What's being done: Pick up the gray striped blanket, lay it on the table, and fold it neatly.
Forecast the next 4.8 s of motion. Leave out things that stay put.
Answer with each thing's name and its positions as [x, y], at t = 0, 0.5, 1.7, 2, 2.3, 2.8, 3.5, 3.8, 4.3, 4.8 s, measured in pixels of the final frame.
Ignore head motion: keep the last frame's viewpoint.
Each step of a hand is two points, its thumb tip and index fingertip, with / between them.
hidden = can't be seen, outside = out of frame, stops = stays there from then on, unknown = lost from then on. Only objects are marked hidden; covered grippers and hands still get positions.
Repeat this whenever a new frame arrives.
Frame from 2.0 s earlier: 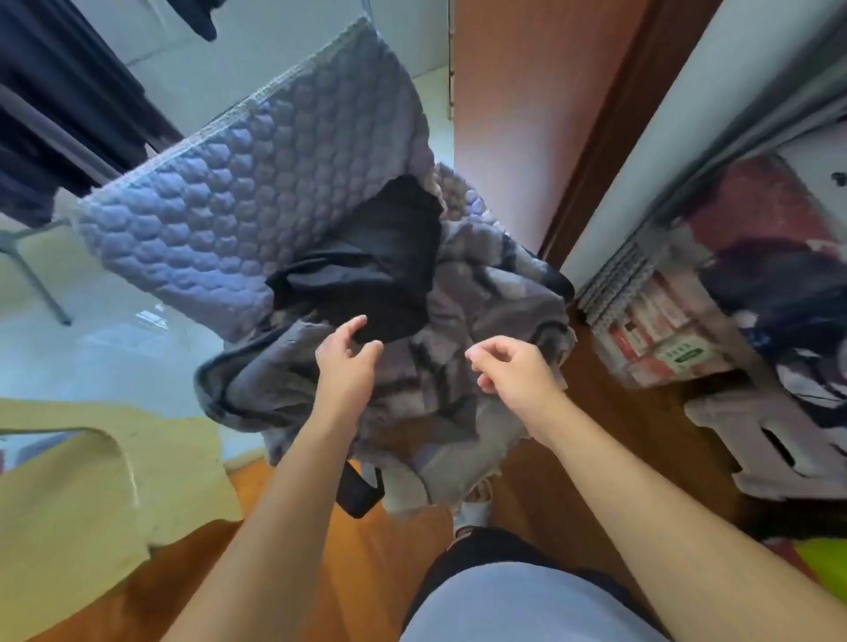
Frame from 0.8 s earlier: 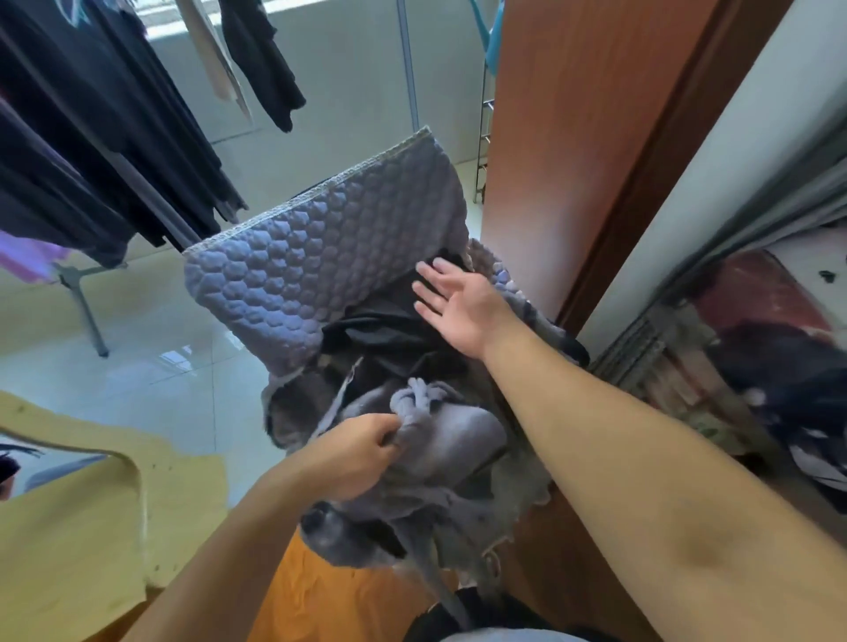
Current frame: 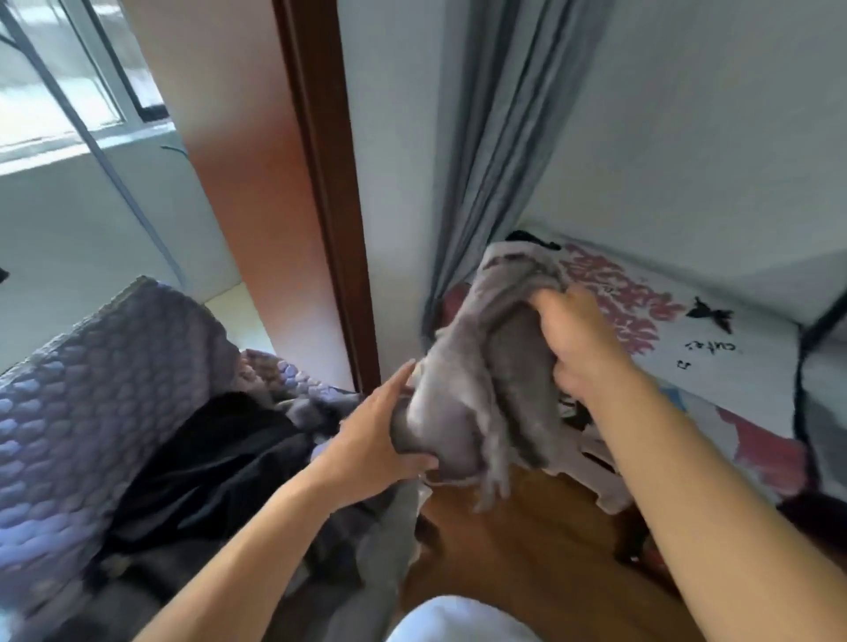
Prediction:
gray striped blanket: [479, 384] [518, 426] [629, 419] [651, 446] [574, 474] [468, 484] [429, 450] [399, 444] [405, 480] [378, 472]
black garment: [205, 470] [205, 470] [205, 470] [205, 470] [205, 470] [205, 470] [275, 460] [186, 474] [253, 495] [232, 481]
left hand: [436, 460]/[420, 369] [425, 356]/[433, 367] [566, 294]/[590, 307] [641, 373]/[643, 328] [459, 548]/[433, 501] [338, 628]/[339, 547] [160, 398]/[154, 420] [153, 484]/[73, 464] [239, 537]/[251, 523] [211, 510]/[200, 483]
right hand: [512, 287]/[500, 290] [599, 354]/[604, 326] [737, 313]/[782, 214] [791, 257]/[765, 239] [669, 312]/[643, 306] [513, 403]/[493, 385] [480, 332]/[463, 314] [458, 325]/[441, 318] [442, 377]/[425, 370] [429, 367]/[418, 364]

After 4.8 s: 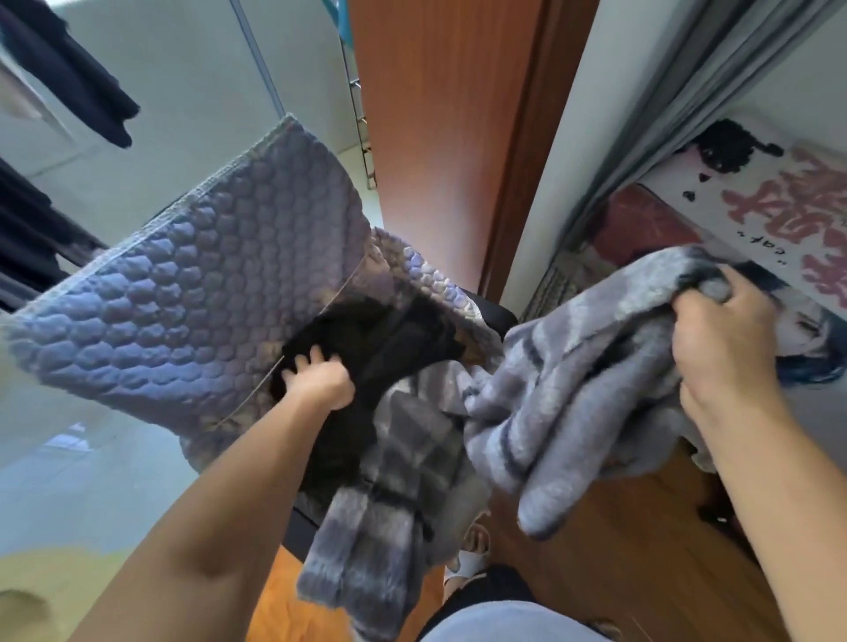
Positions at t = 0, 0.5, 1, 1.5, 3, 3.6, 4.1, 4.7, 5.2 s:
gray striped blanket: [556, 404] [730, 410] outside outside outside outside outside outside outside
black garment: [360, 364] [371, 385] [371, 385] [371, 385] hidden hidden hidden hidden hidden
left hand: [343, 388]/[330, 359] [544, 393]/[535, 375] outside outside [843, 199]/[819, 206] [776, 213]/[804, 210] outside [768, 185]/[761, 176] [818, 84]/[811, 74]
right hand: [680, 295]/[663, 288] outside outside unknown

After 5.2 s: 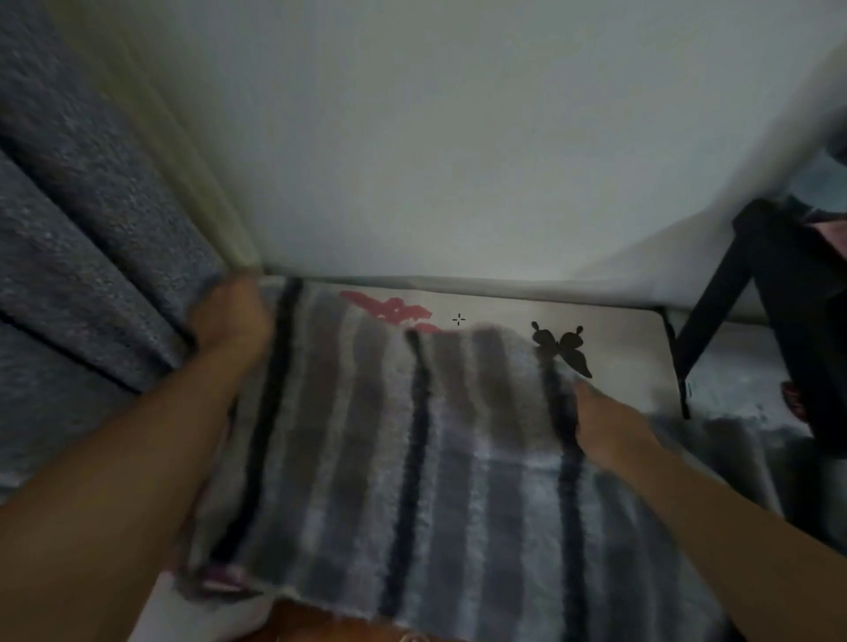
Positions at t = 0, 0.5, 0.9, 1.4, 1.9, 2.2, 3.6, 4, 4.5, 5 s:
gray striped blanket: [476, 477] [473, 480] [482, 463] [484, 493] [492, 495] [489, 494] [485, 496] [486, 496] [484, 499] [504, 507]
left hand: [253, 300]/[245, 286] [332, 442]/[309, 414] [263, 497]/[247, 461] [223, 541]/[224, 495] [279, 495]/[276, 504] [257, 473]/[279, 455] [193, 558]/[187, 566] [263, 595]/[222, 558] [154, 595]/[148, 557] [234, 568]/[197, 523]
right hand: [582, 420]/[574, 387] [618, 415]/[613, 391] [535, 461]/[541, 409] [572, 589]/[543, 550] outside/[704, 608] [492, 565]/[466, 500] [491, 576]/[505, 505] [509, 583]/[505, 507] [493, 585]/[502, 509] [510, 577]/[518, 511]

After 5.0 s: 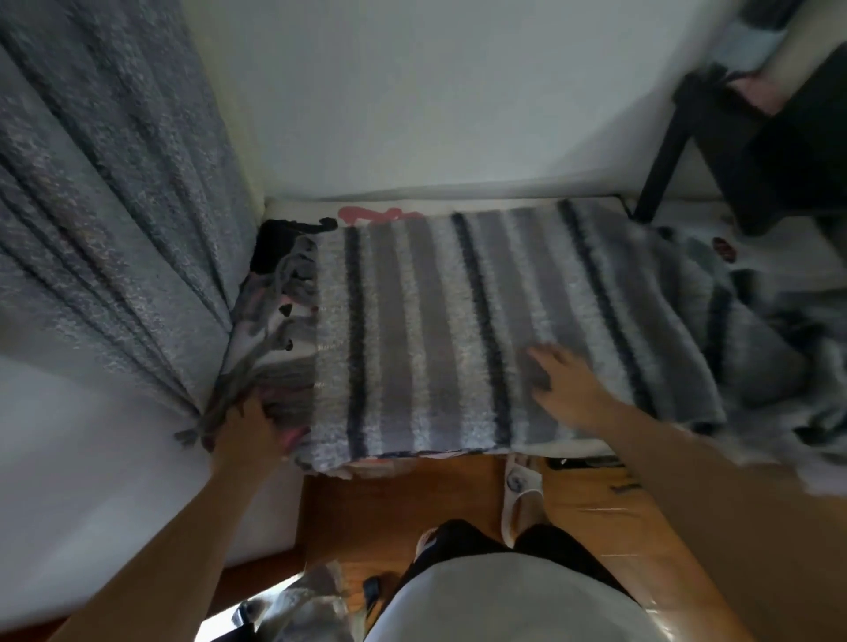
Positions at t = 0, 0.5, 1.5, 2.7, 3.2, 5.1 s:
gray striped blanket: [523, 338] [551, 351] [714, 361] [753, 369] [754, 355] outside
left hand: [297, 432]/[253, 403] [616, 434]/[620, 411] outside outside outside outside
right hand: [534, 389]/[532, 346] [827, 443]/[829, 429] outside outside/[815, 415] [815, 472]/[756, 439] outside

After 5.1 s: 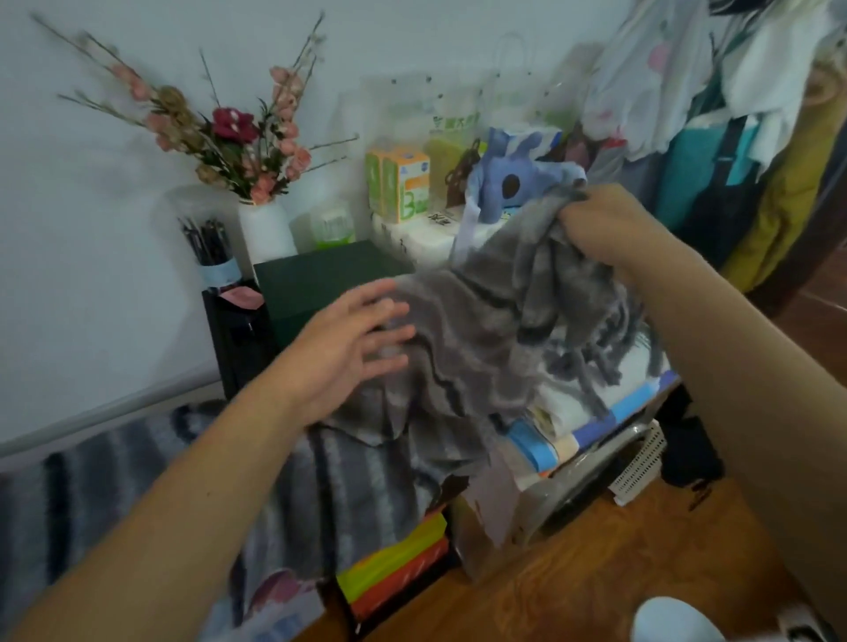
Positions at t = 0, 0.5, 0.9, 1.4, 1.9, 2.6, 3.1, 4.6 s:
gray striped blanket: [384, 443] [106, 560] [57, 587] [68, 595] [156, 561] [188, 533] [195, 537] [56, 605]
left hand: [395, 302]/[396, 283] [40, 557]/[68, 541] unknown
right hand: [562, 214]/[559, 232] [137, 631]/[105, 571] [261, 584]/[279, 530] [353, 489]/[351, 467] unknown

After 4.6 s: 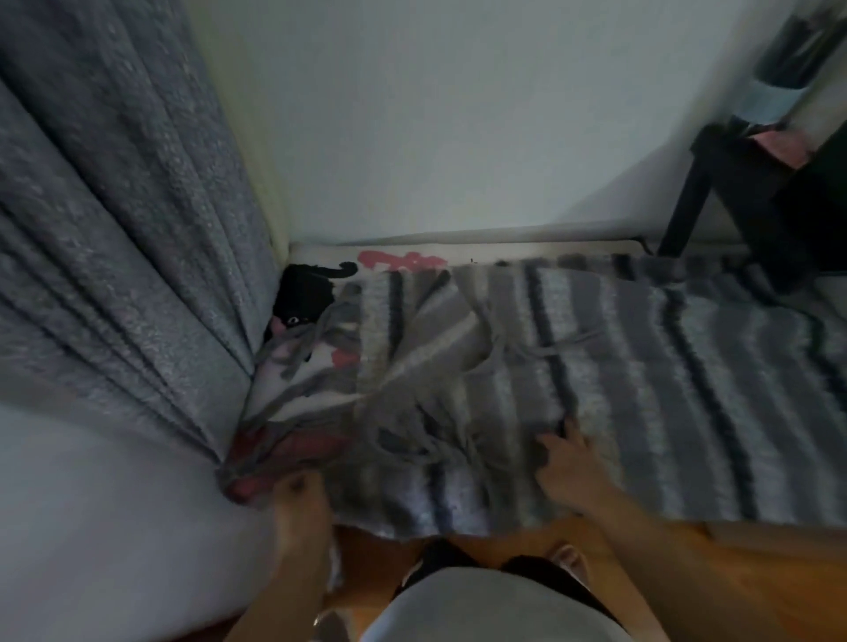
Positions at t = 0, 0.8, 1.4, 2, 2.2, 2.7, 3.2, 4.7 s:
gray striped blanket: [543, 397] [484, 380] [487, 364] [506, 354] [505, 347] [511, 342] [537, 383] [537, 432]
left hand: [315, 475]/[303, 471] [340, 416]/[343, 415] [374, 330]/[372, 331] [392, 294]/[386, 282] [377, 290]/[375, 280] [391, 278]/[362, 276] [390, 297]/[380, 297] [442, 324]/[436, 255]
right hand: [534, 463]/[533, 437] [380, 267]/[368, 252] [459, 269]/[461, 264] [485, 288]/[490, 271] [530, 275]/[539, 270] [547, 273]/[563, 273] [639, 312]/[668, 309] [617, 357]/[611, 353]

